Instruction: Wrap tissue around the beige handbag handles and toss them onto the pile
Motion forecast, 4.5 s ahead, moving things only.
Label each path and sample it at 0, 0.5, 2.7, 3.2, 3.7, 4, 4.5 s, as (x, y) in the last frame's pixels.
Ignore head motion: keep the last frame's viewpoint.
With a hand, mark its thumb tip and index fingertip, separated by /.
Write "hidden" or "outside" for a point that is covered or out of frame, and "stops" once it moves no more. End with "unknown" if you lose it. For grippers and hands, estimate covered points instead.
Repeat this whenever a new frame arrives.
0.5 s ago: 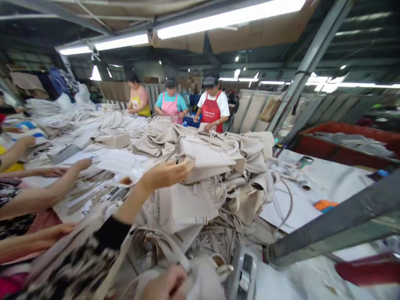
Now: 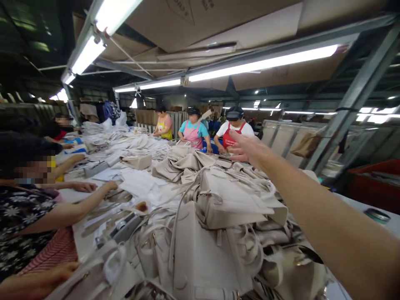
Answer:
right hand: (229, 135)/(227, 142) outside outside unknown

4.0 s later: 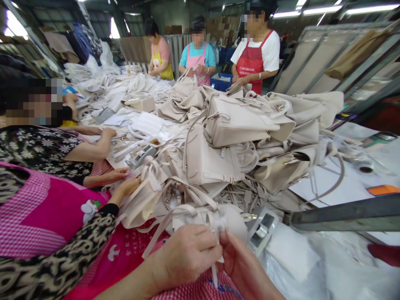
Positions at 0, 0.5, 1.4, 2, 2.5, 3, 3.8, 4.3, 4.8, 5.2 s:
beige handbag with buckle strap: (212, 223) (212, 222) (215, 220) (214, 218) (213, 217) (214, 216) (216, 214) (215, 214) (212, 216) (212, 218)
left hand: (223, 258)/(221, 258) (209, 242)/(206, 246) (212, 246)/(211, 240) (214, 239)/(210, 231) (213, 261)/(213, 235) (212, 241)/(206, 228) (213, 241)/(206, 228) (213, 254)/(212, 241) (213, 247)/(209, 235) (215, 233)/(209, 238)
right hand: (220, 234)/(214, 250) (212, 237)/(205, 244) (212, 239)/(208, 240) (215, 238)/(214, 240) (208, 242)/(214, 232) (215, 246)/(220, 242) (215, 231)/(218, 236) (210, 236)/(207, 235) (214, 243)/(214, 240) (212, 239)/(214, 243)

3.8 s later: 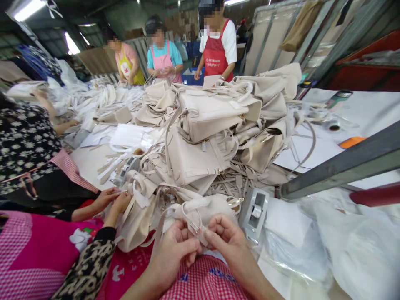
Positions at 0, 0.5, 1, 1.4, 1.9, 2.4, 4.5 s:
beige handbag with buckle strap: (203, 212) (201, 213) (198, 216) (198, 218) (199, 219) (197, 221) (203, 214)
left hand: (203, 242)/(196, 229) (205, 256)/(204, 241) (202, 248)/(200, 236) (201, 234)/(200, 239) (200, 243)/(202, 237) (196, 249)/(198, 243) (195, 233)/(195, 237)
right hand: (203, 231)/(209, 234) (196, 239)/(195, 238) (202, 245)/(204, 240) (200, 241)/(204, 243) (203, 246)/(202, 239) (191, 240)/(200, 238) (195, 261)/(194, 267)

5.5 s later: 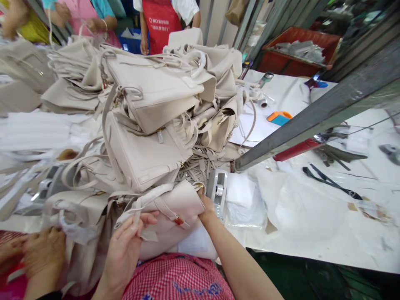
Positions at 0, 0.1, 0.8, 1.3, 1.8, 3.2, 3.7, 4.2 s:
beige handbag with buckle strap: (166, 215) (165, 216) (173, 228) (166, 242) (161, 260) (117, 295) (160, 272) (163, 255)
white tissue sheet: hidden hidden (189, 246) (194, 246) (204, 248) hidden (176, 268) (171, 284)
left hand: (139, 220)/(139, 235) (140, 218)/(140, 233) (127, 235)/(129, 252) (137, 239)/(148, 239) (143, 272)/(145, 278) (130, 294)/outside outside (153, 278)/(153, 293)
right hand: (190, 197)/(194, 191) (191, 197)/(195, 195) (200, 239)/(196, 239) (201, 235)/(200, 240) (220, 273)/(223, 280) unknown

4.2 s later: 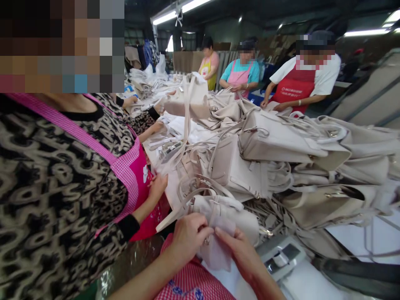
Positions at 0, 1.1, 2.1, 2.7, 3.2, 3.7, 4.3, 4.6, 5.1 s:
white tissue sheet: (219, 243) (204, 233) (216, 244) (232, 240) (226, 238) (215, 239) (215, 234) (215, 230) (213, 245)
left hand: (208, 229)/(204, 235) (209, 249)/(207, 242) (200, 236)/(204, 237) (228, 227)/(227, 224) (225, 213)/(224, 213) (219, 232)/(219, 228) (213, 222)/(208, 227) (213, 225)/(215, 225) (218, 231)/(211, 226)
right hand: (215, 228)/(210, 227) (212, 220)/(212, 221) (214, 227)/(211, 217) (218, 263)/(222, 243) unknown

